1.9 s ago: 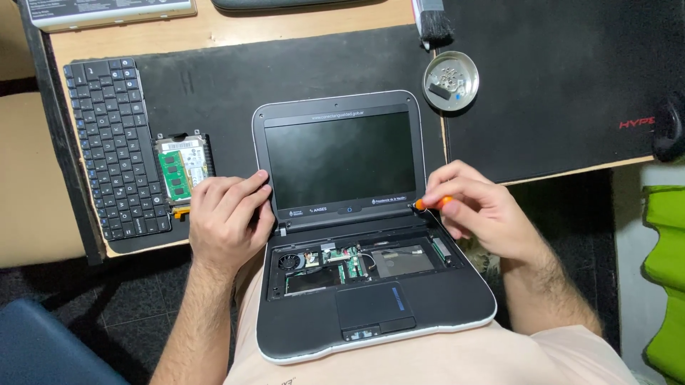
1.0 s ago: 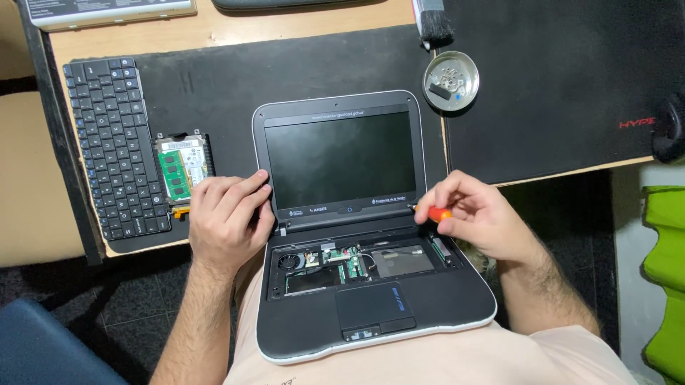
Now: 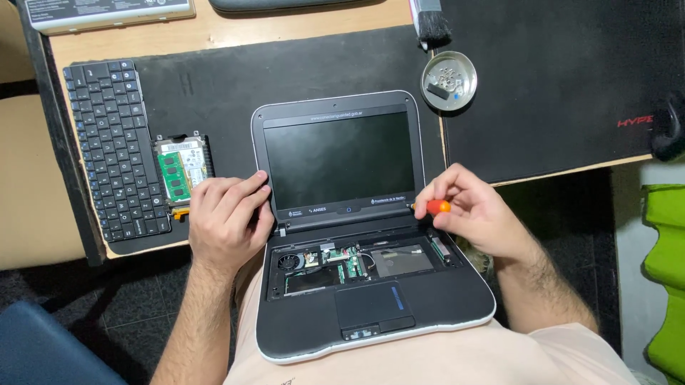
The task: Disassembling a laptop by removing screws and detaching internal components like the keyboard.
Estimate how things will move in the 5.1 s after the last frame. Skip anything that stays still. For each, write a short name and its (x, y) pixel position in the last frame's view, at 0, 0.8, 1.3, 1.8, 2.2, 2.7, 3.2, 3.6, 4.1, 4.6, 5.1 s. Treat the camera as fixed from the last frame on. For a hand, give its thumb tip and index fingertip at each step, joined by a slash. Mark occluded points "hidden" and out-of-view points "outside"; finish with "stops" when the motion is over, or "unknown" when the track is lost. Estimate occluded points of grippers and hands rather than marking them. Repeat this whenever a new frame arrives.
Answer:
orange and red screwdriver: (433, 207) (436, 188) (432, 201) (433, 207) (431, 201) (425, 195) (437, 184) stops
right hand: (431, 217)/(431, 197) (435, 190)/(427, 174) (425, 206)/(418, 193) (426, 219)/(435, 200) (430, 211)/(432, 192) (438, 194)/(415, 177) (443, 185)/(428, 170) stops

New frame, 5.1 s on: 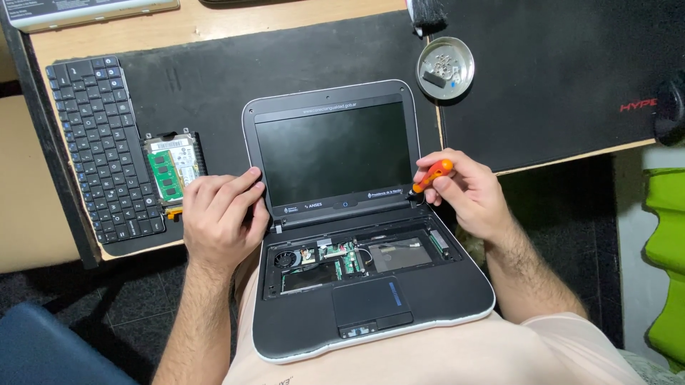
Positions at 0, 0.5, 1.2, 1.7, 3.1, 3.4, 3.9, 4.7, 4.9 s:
orange and red screwdriver: (431, 175) (438, 173) (519, 40) (488, 64) (237, 59) (230, 72) (234, 66) (232, 63) (226, 92)
left hand: (257, 191)/(264, 187) (257, 191)/(264, 187) (257, 191)/(261, 188) (250, 189)/(258, 183) (252, 161)/(246, 141) stops
right hand: (438, 177)/(422, 166) (446, 172)/(430, 161) (482, 38)/(488, 39) (450, 72)/(479, 43) (237, 92)/(203, 19) (239, 101)/(198, 45) (240, 99)/(206, 38) (235, 98)/(200, 32) (245, 103)/(186, 73)

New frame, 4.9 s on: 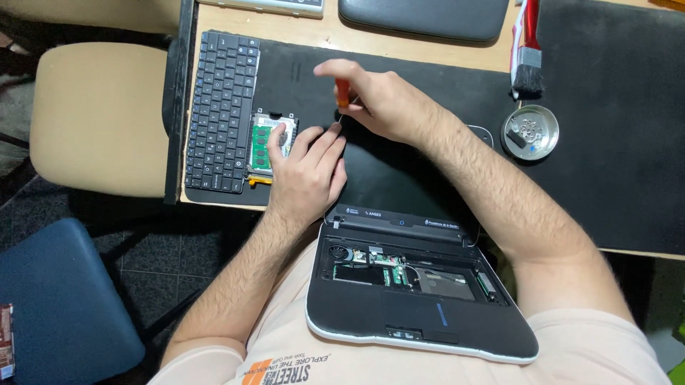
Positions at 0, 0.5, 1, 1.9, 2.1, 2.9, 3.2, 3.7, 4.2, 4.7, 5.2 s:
orange and red screwdriver: (342, 94) (345, 90) (361, 69) (350, 65) (353, 62) (399, 69) (402, 72) (398, 71) (400, 64) (427, 74) (409, 96)
right hand: (350, 108)/(322, 70) (349, 109)/(326, 67) (347, 99)/(348, 32) (347, 95)/(331, 23) (346, 93)/(340, 20) (380, 96)/(393, 40) (385, 98)/(396, 45) (382, 99)/(389, 42) (385, 91)/(393, 27) (407, 100)/(427, 38) (401, 113)/(405, 72)

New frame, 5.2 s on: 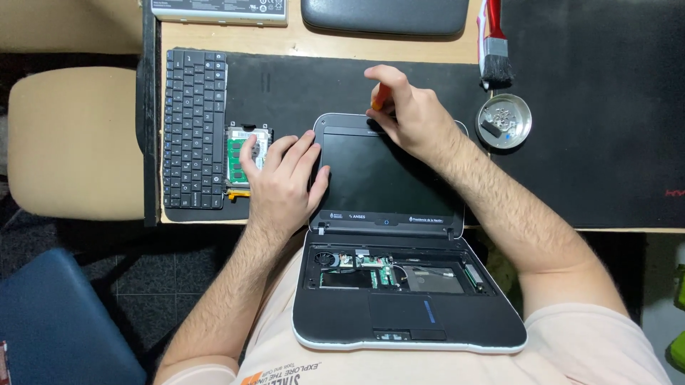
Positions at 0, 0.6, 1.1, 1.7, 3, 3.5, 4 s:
orange and red screwdriver: (380, 96) (427, 69) (449, 81) (444, 76) (466, 106) (473, 79) (522, 118)
right hand: (374, 114)/(372, 74) (409, 95)/(423, 27) (429, 107)/(446, 46) (426, 105)/(440, 39) (450, 119)/(468, 86) (452, 108)/(468, 49) (494, 124)/(538, 93)

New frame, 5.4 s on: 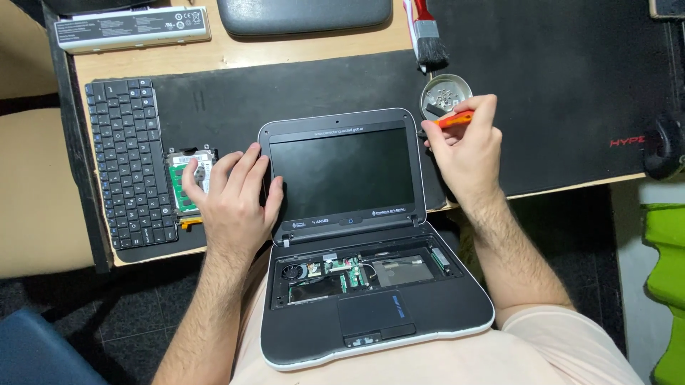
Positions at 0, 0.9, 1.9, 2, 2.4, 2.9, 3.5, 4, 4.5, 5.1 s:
orange and red screwdriver: (451, 121) (463, 123) (448, 121) (458, 121) (489, 123) (432, 133) hidden hidden hidden hidden
left hand: (277, 174)/(267, 159) (277, 174)/(266, 159) (276, 175)/(267, 159) (277, 174)/(267, 159) (277, 175)/(267, 159) (299, 143)/(290, 124) (309, 142)/(287, 122) (326, 143)/(283, 122) (318, 146)/(278, 128) (307, 150)/(263, 137)
right hand: (426, 123)/(457, 112) (437, 121)/(472, 109) (427, 121)/(454, 108) (432, 122)/(467, 106) (460, 118)/(514, 92) (430, 144)/(423, 113) (355, 142)/(362, 109) (360, 138)/(384, 109) (366, 137)/(398, 107) (383, 133)/(407, 106)

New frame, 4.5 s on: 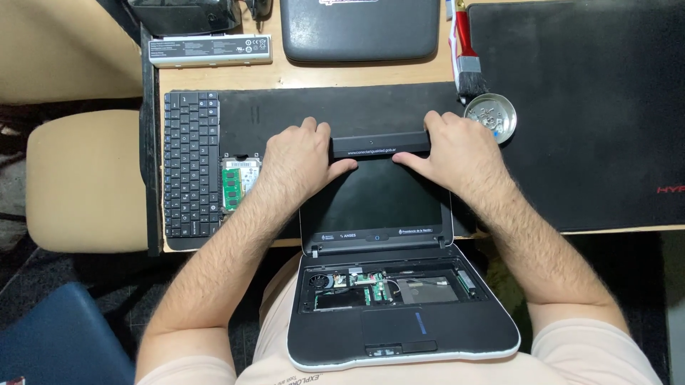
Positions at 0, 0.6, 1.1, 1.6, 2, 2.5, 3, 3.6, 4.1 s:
black laptop screen bezel: (376, 191) (376, 191) (376, 192) (378, 194) (378, 193) (382, 195) (384, 182) (343, 142) (241, 167)
left hand: (352, 163)/(317, 143) (342, 165)/(304, 150) (333, 170)/(299, 150) (307, 203)/(296, 176) (307, 208)/(298, 187) (316, 218)/(296, 194) (308, 223)/(303, 181) (269, 203)/(265, 186) (191, 216)/(173, 201)
right hand: (398, 159)/(432, 133) (416, 157)/(441, 133) (416, 163)/(442, 137) (436, 191)/(461, 155) (443, 190)/(462, 161) (444, 200)/(462, 176) (456, 200)/(468, 149) (443, 160)/(446, 126) (305, 121)/(297, 94)

